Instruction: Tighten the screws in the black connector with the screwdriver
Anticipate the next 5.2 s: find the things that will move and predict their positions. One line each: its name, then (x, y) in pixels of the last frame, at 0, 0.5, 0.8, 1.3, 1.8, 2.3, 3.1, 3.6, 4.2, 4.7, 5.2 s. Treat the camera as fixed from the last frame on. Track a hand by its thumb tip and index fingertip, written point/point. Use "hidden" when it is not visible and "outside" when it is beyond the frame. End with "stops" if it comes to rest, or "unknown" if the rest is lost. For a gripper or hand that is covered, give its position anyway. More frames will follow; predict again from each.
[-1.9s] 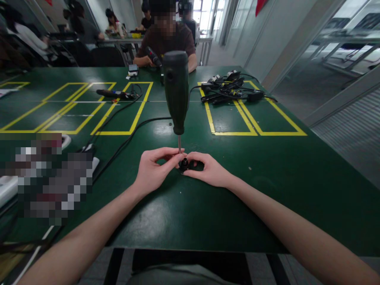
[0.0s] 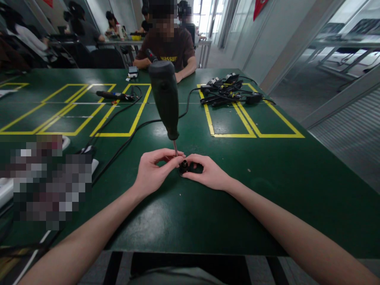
dark green screwdriver: (167, 109) (151, 113) (147, 109) (172, 105) (169, 106) (172, 105) (177, 105) (174, 104) (173, 107) (178, 104) (169, 105)

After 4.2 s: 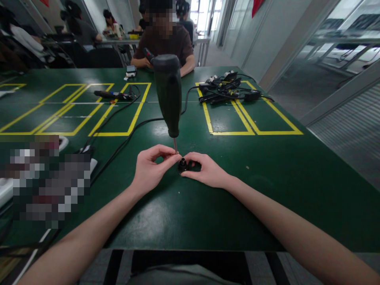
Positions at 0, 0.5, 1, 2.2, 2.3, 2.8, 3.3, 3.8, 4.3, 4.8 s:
left hand: (180, 156)/(177, 156) (179, 155)/(181, 154) (177, 153)/(183, 155) (178, 153)/(183, 150) (180, 154)/(182, 152) stops

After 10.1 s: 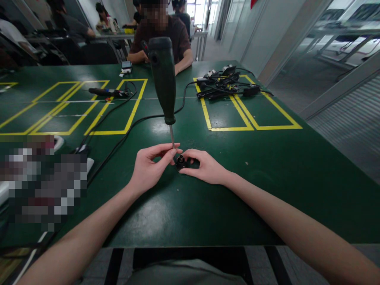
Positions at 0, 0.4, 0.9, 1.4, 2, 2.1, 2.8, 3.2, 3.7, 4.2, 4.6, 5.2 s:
dark green screwdriver: (166, 90) (162, 91) (157, 90) (161, 90) (163, 91) (163, 91) (164, 91) (165, 91) (167, 92) (167, 91) (171, 92) (174, 92)

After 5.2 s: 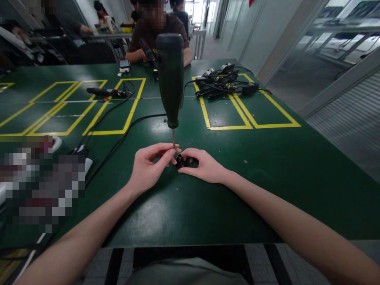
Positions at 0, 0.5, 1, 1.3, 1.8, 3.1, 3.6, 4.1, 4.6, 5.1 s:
dark green screwdriver: (172, 90) (171, 92) (172, 92) (170, 92) (168, 91) (165, 91) (170, 91) (173, 91) (168, 90) (164, 90)

